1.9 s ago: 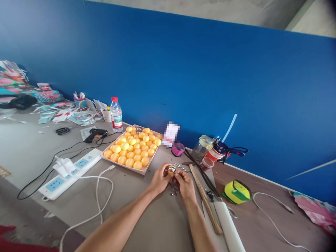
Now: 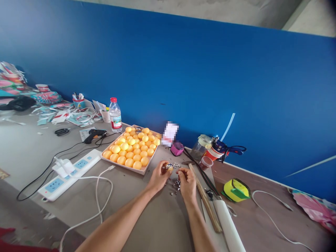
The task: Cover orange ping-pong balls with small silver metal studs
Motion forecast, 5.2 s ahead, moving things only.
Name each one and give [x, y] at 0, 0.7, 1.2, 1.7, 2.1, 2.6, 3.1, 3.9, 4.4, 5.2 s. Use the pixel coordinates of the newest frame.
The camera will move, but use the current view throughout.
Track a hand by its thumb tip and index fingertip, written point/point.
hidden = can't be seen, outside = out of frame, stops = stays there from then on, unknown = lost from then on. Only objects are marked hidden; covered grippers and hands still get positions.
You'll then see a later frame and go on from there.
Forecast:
left hand: [172, 171]/[169, 164] [173, 173]/[172, 165] [173, 172]/[172, 166] [175, 175]/[174, 167] [174, 176]/[175, 169] [173, 177]/[174, 169] [169, 167]/[166, 160] [170, 169]/[168, 162] [172, 171]/[169, 163] [174, 174]/[172, 167]
right hand: [180, 171]/[178, 171] [181, 169]/[180, 172] [178, 171]/[179, 171] [177, 172]/[176, 174] [176, 173]/[177, 175] [175, 173]/[178, 176] [171, 180]/[168, 177] [176, 174]/[172, 176] [179, 171]/[179, 171] [176, 173]/[177, 173]

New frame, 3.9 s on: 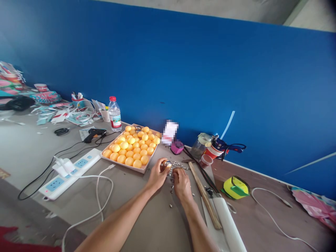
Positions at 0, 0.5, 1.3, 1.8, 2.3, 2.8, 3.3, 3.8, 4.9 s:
orange ping-pong ball with silver studs: [168, 165] [169, 166] [171, 168] [172, 170] [171, 171] [169, 166] [168, 165] [169, 166] [171, 170]
left hand: [170, 167]/[167, 160] [171, 169]/[169, 161] [174, 172]/[172, 165] [172, 174]/[173, 166] [172, 174]/[172, 166] [170, 169]/[169, 162] [171, 169]/[169, 162] [172, 169]/[171, 162] [171, 174]/[174, 166]
right hand: [175, 172]/[172, 174] [179, 169]/[179, 169] [176, 171]/[176, 171] [174, 172]/[178, 173] [175, 172]/[177, 173] [172, 181]/[169, 177] [178, 173]/[176, 171] [178, 170]/[177, 167] [173, 173]/[175, 174]

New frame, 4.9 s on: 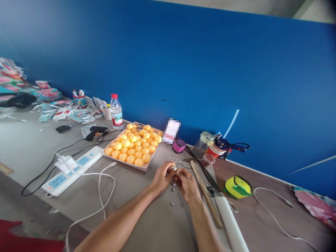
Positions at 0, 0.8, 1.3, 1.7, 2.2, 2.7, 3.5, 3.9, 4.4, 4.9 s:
left hand: [173, 173]/[176, 165] [172, 170]/[173, 162] [171, 167]/[169, 160] [171, 166]/[169, 159] [172, 167]/[169, 160] [174, 169]/[172, 162] [174, 173]/[176, 165] [174, 170]/[173, 163] [171, 166]/[169, 159] [171, 166]/[169, 160]
right hand: [175, 171]/[177, 173] [178, 171]/[177, 169] [174, 176]/[172, 181] [172, 179]/[170, 180] [179, 169]/[178, 169] [178, 169]/[180, 170] [176, 171]/[179, 173] [179, 168]/[179, 171] [175, 177]/[173, 174] [176, 177]/[175, 176]

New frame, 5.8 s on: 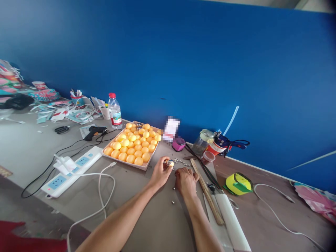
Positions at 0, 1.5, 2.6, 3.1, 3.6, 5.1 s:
left hand: [172, 166]/[170, 160] [173, 171]/[175, 164] [173, 173]/[176, 165] [171, 168]/[174, 161] [171, 167]/[172, 160] [172, 170]/[174, 162]
right hand: [179, 173]/[176, 175] [177, 169]/[178, 170] [177, 169]/[179, 171] [175, 176]/[174, 168] [178, 174]/[176, 172] [176, 172]/[175, 173]

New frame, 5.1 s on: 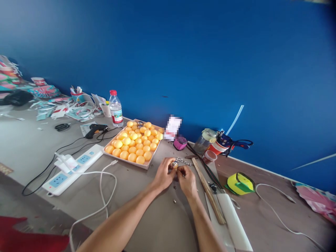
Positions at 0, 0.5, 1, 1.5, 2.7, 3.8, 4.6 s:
right hand: [178, 171]/[177, 172] [178, 168]/[177, 166] [181, 167]/[182, 165] [181, 167]/[182, 168] [179, 169]/[181, 170] [182, 173]/[185, 168] [185, 171]/[185, 165]

